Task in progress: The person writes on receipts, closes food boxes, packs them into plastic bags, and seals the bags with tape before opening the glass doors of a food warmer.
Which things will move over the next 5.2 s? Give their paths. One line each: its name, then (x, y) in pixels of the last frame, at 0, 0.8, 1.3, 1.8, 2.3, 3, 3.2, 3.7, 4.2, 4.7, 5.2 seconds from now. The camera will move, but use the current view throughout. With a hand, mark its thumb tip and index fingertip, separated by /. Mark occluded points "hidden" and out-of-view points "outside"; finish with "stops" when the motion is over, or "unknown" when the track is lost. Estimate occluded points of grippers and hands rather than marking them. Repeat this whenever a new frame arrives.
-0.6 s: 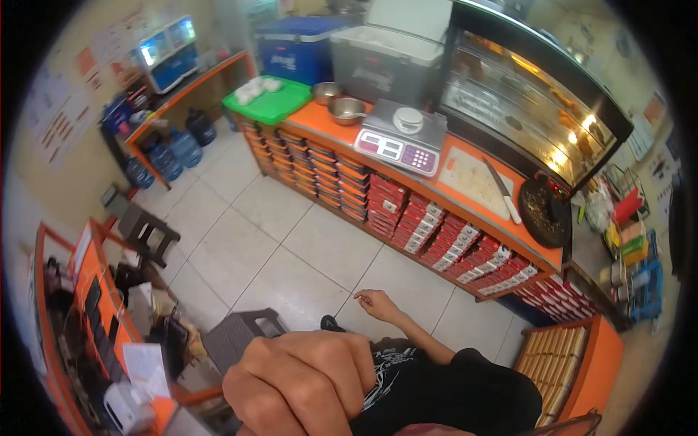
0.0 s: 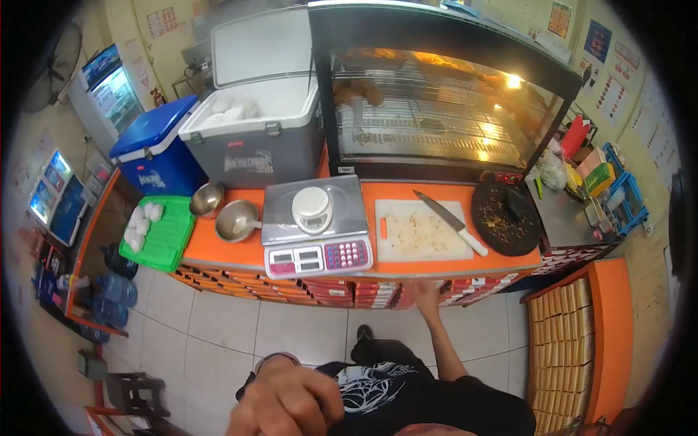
sliding glass door panel with handle: (390, 109) (415, 100) (469, 108) (464, 116) (472, 117) (483, 121) (482, 120) (469, 113) (469, 116) (465, 114) (464, 113)
left hand: outside (314, 166)/(315, 168) (379, 153)/(378, 156) (426, 131)/(404, 122) (433, 122)/(416, 114) (429, 118)/(411, 112) (426, 119)/(408, 114) (447, 115)/(438, 108) (437, 111)/(428, 110) (442, 107)/(427, 108) (443, 101)/(429, 101)
right hand: (412, 285)/(412, 288) (360, 107)/(366, 110) (418, 110)/(422, 113) (486, 141)/(486, 142) (516, 127)/(519, 128) (540, 138)/(545, 134) (542, 132)/(547, 127) (537, 130)/(541, 123) (535, 135)/(526, 138) (531, 134)/(522, 138) (532, 133)/(524, 129)

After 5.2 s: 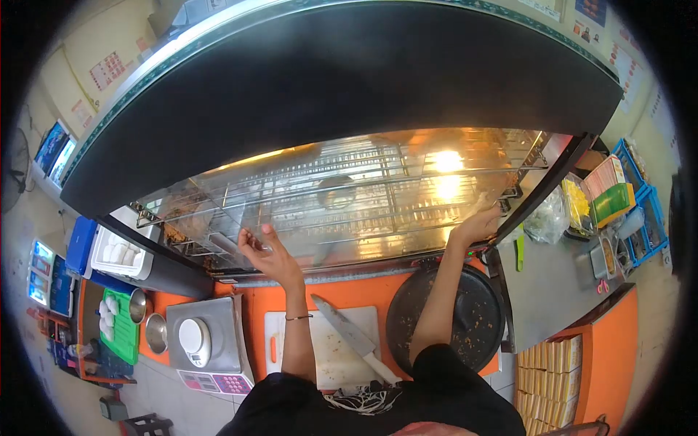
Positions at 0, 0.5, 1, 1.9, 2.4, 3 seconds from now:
sliding glass door panel with handle: (351, 196) (370, 231) (432, 340) (553, 295) (548, 285) (548, 290)
left hand: (265, 227)/(249, 228) (266, 279)/(262, 277) (339, 338)/(324, 325) (516, 336)/(510, 330) (514, 303)/(498, 291) (517, 303)/(499, 292)
right hand: (498, 206)/(484, 196) (502, 247)/(480, 255) (537, 332)/(516, 345) (592, 306)/(588, 313) (582, 279)/(582, 278) (582, 282)/(583, 279)

